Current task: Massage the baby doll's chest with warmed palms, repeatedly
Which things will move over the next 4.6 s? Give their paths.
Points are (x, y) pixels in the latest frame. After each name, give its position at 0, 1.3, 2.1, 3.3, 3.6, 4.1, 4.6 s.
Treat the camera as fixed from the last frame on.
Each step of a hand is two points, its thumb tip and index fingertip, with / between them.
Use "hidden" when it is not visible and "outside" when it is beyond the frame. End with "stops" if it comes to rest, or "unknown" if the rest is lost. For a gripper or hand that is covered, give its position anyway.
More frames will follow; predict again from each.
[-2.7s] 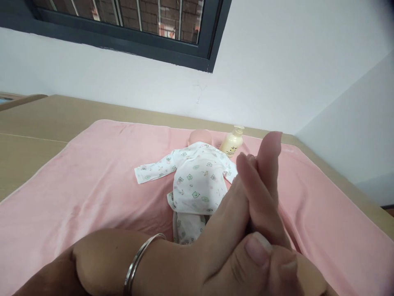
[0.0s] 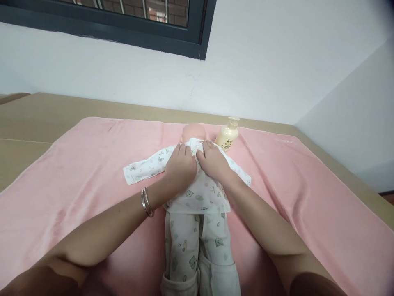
left hand: (192, 157)/(191, 152) (190, 153)/(189, 149) (191, 153)/(189, 151) (184, 153)/(190, 145) stops
right hand: (200, 150)/(203, 142) (197, 153)/(203, 142) (200, 154)/(198, 152) (205, 149)/(199, 136) (196, 152)/(191, 141) (194, 153)/(192, 141) (192, 158)/(188, 144)

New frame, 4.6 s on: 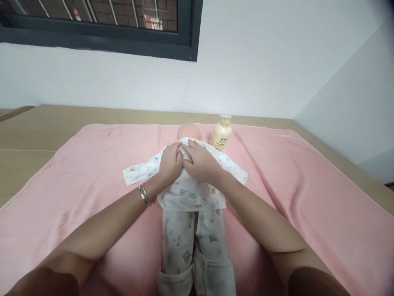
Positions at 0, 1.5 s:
left hand: (178, 153)/(183, 144) (163, 112)/(174, 117)
right hand: (184, 158)/(181, 145) (216, 129)/(217, 118)

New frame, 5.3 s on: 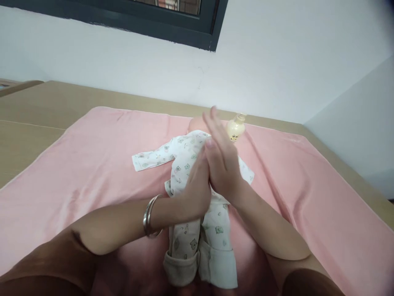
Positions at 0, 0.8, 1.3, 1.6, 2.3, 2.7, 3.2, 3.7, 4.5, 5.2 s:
baby doll in white patterned pajamas: (190, 176) (198, 177) stops
left hand: (211, 154)/(225, 150) (190, 140)/(194, 137) (191, 140)/(194, 139) (192, 140)/(194, 137) (193, 142)/(195, 143) (197, 149)/(200, 147) (198, 149)/(200, 149) (196, 142)/(195, 145) stops
right hand: (209, 136)/(200, 110) (193, 155)/(197, 138) (195, 150)/(199, 137) (202, 140)/(206, 132) (205, 143)/(209, 144) (204, 141)/(207, 142) (205, 141)/(208, 143) (203, 140)/(206, 146) (201, 147)/(203, 146) (203, 142)/(206, 144)

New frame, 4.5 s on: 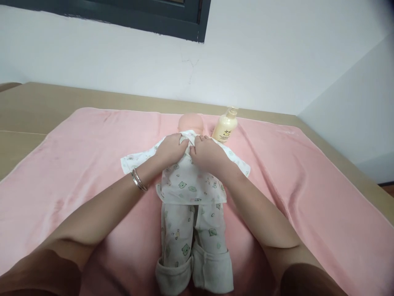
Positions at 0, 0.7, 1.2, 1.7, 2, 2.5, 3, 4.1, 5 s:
left hand: (187, 139)/(184, 146) (187, 142)/(184, 143) (186, 141)/(186, 141) (189, 145)/(189, 146) (185, 141)/(185, 145) (185, 140)/(185, 145) (165, 127)/(169, 123) (149, 104)/(154, 103) (152, 109)/(159, 107)
right hand: (192, 146)/(195, 144) (194, 140)/(198, 142) (193, 142)/(196, 142) (193, 140)/(196, 140) (193, 148)/(197, 152) (192, 148)/(194, 144) (192, 137)/(193, 123) (182, 202)/(157, 201) unknown

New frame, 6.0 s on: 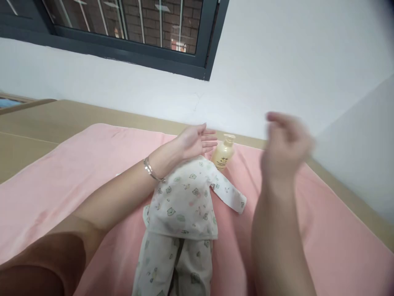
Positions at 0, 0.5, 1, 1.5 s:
left hand: (207, 125)/(216, 133) (207, 119)/(220, 131) (176, 115)/(199, 121) (158, 116)/(180, 119)
right hand: (254, 130)/(250, 119) (215, 147)/(224, 129) (216, 150)/(223, 134) (210, 152)/(224, 135)

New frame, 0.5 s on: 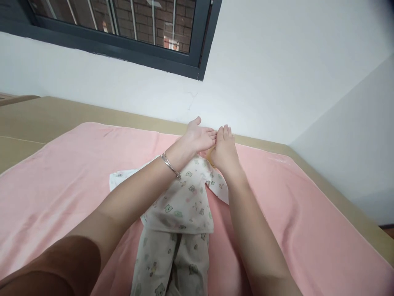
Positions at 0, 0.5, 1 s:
left hand: (203, 118)/(215, 131) (173, 114)/(195, 120) (155, 115)/(177, 118)

